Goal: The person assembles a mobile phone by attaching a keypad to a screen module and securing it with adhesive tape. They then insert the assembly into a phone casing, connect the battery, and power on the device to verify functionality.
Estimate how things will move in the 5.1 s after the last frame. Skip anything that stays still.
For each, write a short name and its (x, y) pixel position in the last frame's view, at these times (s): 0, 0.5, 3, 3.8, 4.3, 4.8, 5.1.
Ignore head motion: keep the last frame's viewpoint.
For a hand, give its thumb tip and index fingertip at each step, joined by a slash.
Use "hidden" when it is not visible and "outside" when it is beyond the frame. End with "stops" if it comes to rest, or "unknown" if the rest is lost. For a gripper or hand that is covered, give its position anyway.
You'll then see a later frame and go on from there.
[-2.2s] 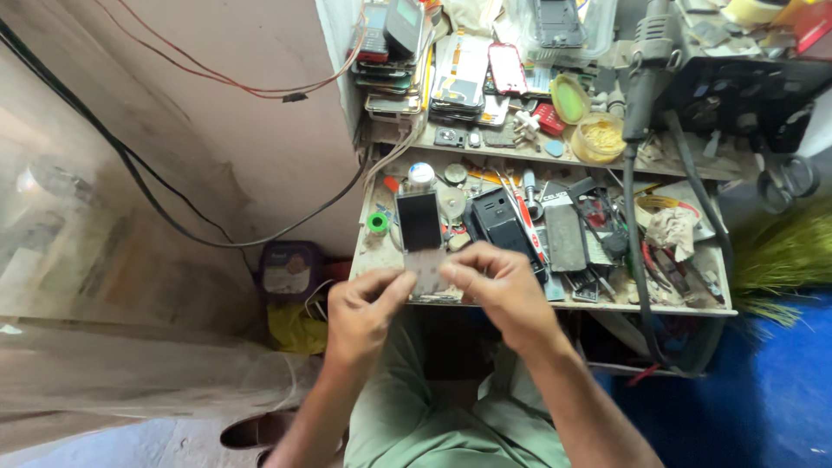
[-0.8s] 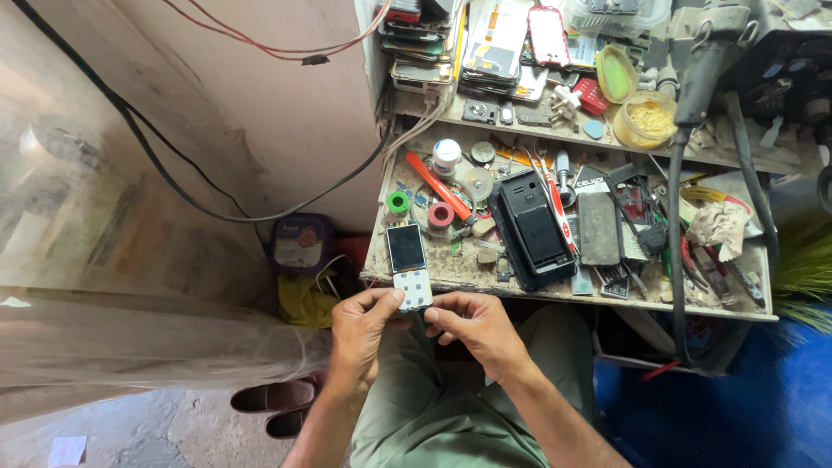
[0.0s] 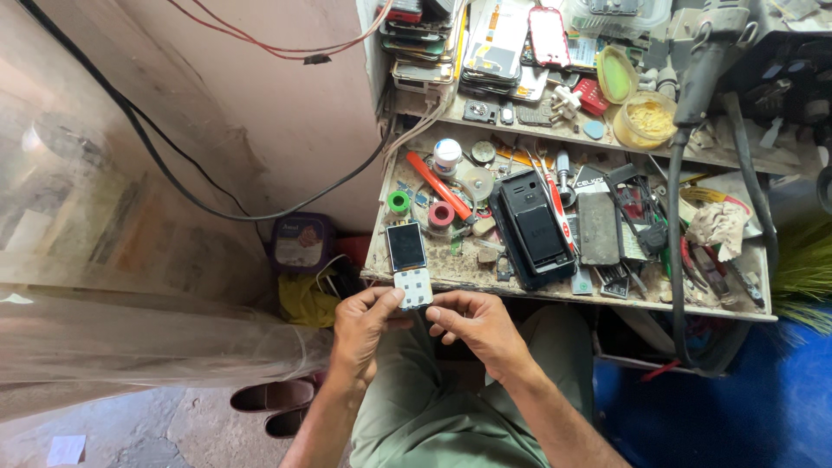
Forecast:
black tape roll: hidden hidden outside outside (727, 203) (503, 380) (521, 379)
left hand: (397, 291)/(406, 293) (358, 302)/(372, 306) unknown
right hand: (434, 313)/(426, 304) (461, 319)/(451, 311) outside outside (756, 256)/(786, 244) (519, 403)/(528, 361) (537, 388)/(538, 358)

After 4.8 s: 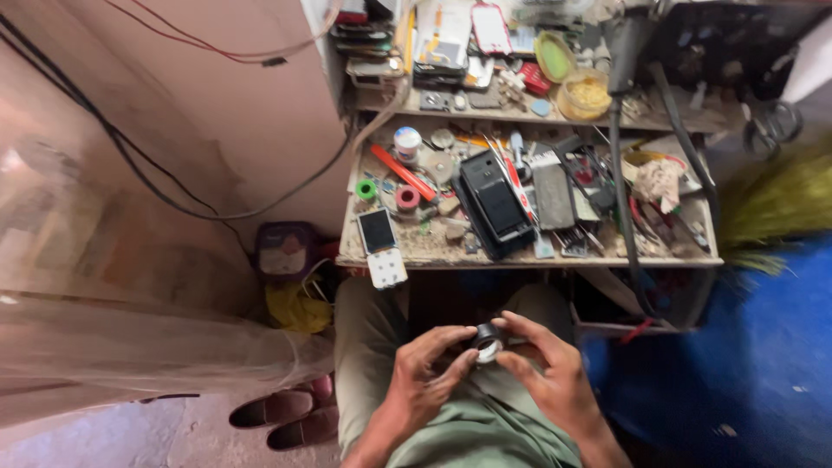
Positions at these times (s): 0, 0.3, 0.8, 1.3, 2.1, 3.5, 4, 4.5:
black tape roll: (485, 343) (500, 339) (523, 329) (520, 321) (519, 314) (513, 319) stops
left hand: (473, 355)/(469, 331) (491, 363)/(478, 341) (511, 353)/(504, 337) (516, 339)/(516, 316) (514, 331)/(511, 312) (498, 323)/(491, 315) (488, 325)/(486, 300) (483, 323)/(476, 307)
right hand: (500, 361)/(505, 322) (517, 346)/(515, 319) (528, 340)/(516, 311) (530, 333)/(516, 308) (543, 318)/(525, 300) (517, 343)/(527, 328) (521, 348)/(529, 327) (520, 350)/(528, 330)

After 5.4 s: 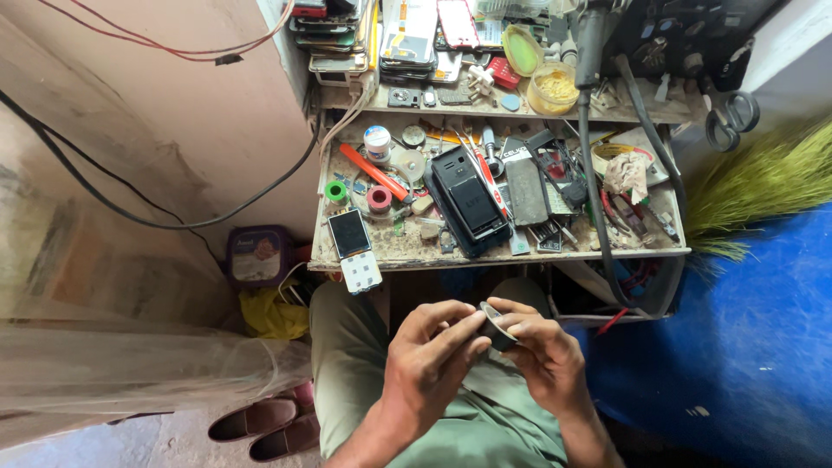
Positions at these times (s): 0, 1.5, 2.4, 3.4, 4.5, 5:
black tape roll: (497, 326) (505, 319) (493, 319) (479, 330) (457, 424) (447, 424)
left hand: (485, 342)/(480, 316) (447, 328)/(438, 305) (472, 324)/(464, 319) (465, 328)/(456, 321) (462, 402)/(456, 390) (447, 409)/(440, 401)
right hand: (505, 351)/(513, 330) (517, 340)/(524, 318) (500, 337)/(510, 321) (481, 350)/(490, 329) (545, 356)/(549, 335) (744, 133)/(760, 132)

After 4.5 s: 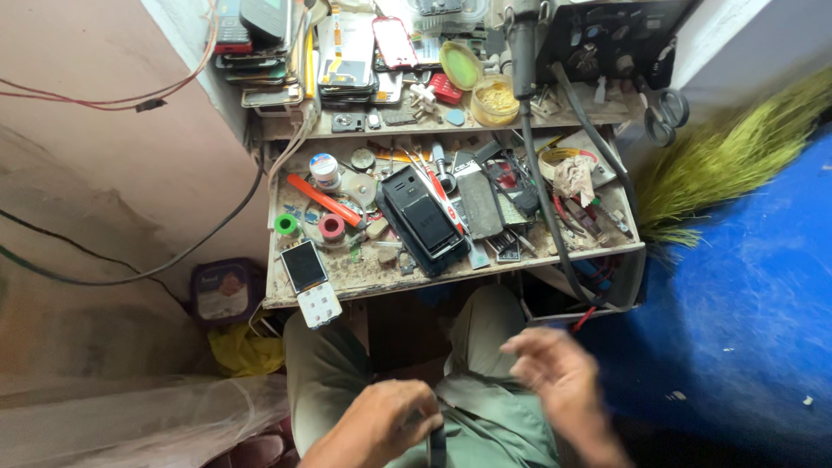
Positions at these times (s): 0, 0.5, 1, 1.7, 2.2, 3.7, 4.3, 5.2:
black tape roll: (437, 448) (428, 449) (436, 460) (428, 447) (427, 458) (416, 422) (467, 300) outside
black-handled scissors: (663, 113) (664, 112) (693, 232) (533, 422) (524, 429) (674, 115) (659, 110) (659, 110)
left hand: (440, 424)/(432, 413) (425, 434)/(419, 426) (430, 427)/(424, 423) (417, 416)/(413, 417) (420, 426)/(412, 428) (404, 415)/(410, 384) (454, 302)/(425, 264) (445, 329)/(426, 293)
right hand: (516, 365)/(518, 343) (674, 124)/(688, 121) (741, 285)/(707, 288) (570, 461)/(529, 404) (562, 461)/(514, 411) (716, 111)/(689, 121) (521, 282)/(502, 270) outside

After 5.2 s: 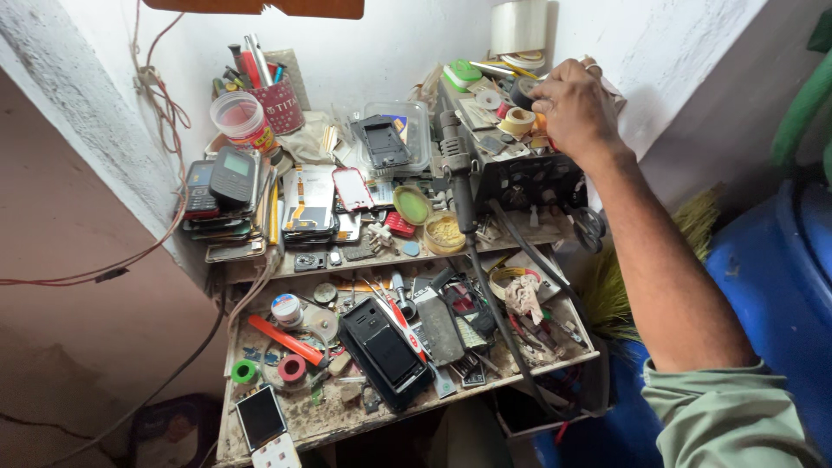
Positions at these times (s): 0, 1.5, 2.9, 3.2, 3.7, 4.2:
phone screen module with white keypad: (268, 434) (268, 434) (301, 410) (303, 391) (305, 378) (318, 313)
small piece of black tape: hidden outside (335, 390) (344, 370) (347, 356) (362, 308)
left hand: (416, 467)/(393, 426) outside (300, 463)/(315, 444) (300, 451)/(318, 426) (302, 445)/(310, 417) (293, 374)/(305, 350)
right hand: (537, 106)/(531, 98) outside (331, 438)/(343, 390) (337, 422)/(355, 369) (341, 407)/(359, 354) (346, 359)/(373, 308)

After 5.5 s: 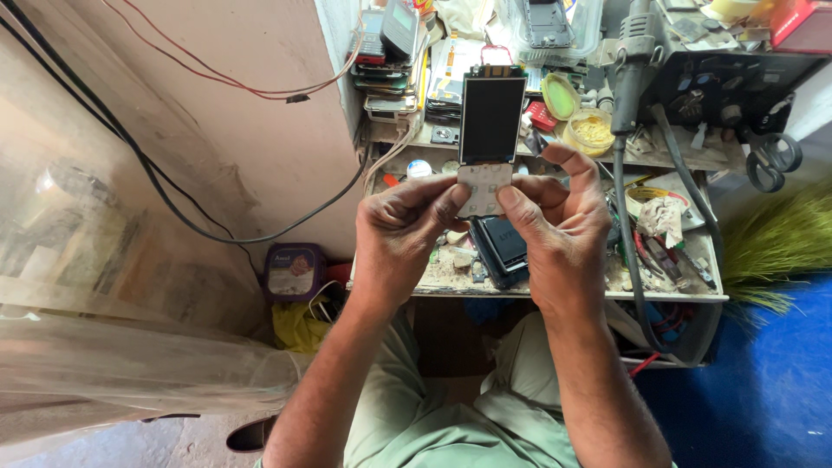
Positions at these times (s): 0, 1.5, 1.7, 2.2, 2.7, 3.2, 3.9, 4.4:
phone screen module with white keypad: (489, 146) (475, 134) (476, 133) (478, 134) (484, 126) (492, 130) (490, 132) (478, 115)
small piece of black tape: (536, 142) (563, 139) (541, 150) (539, 147) (571, 123) (554, 108) (551, 106) (582, 110)
left hand: (459, 194)/(469, 180) (456, 186)/(468, 174) (458, 186)/(470, 174) (458, 187)/(470, 174) (464, 182)/(474, 166) (468, 185)/(480, 169) (465, 186)/(479, 172) (457, 173)/(468, 155)
right hand: (510, 193)/(543, 151) (542, 187)/(570, 147) (522, 200)/(549, 155) (508, 204)/(544, 156) (543, 180)/(575, 128) (520, 179)/(563, 120) (516, 183)/(561, 118) (561, 168)/(590, 120)

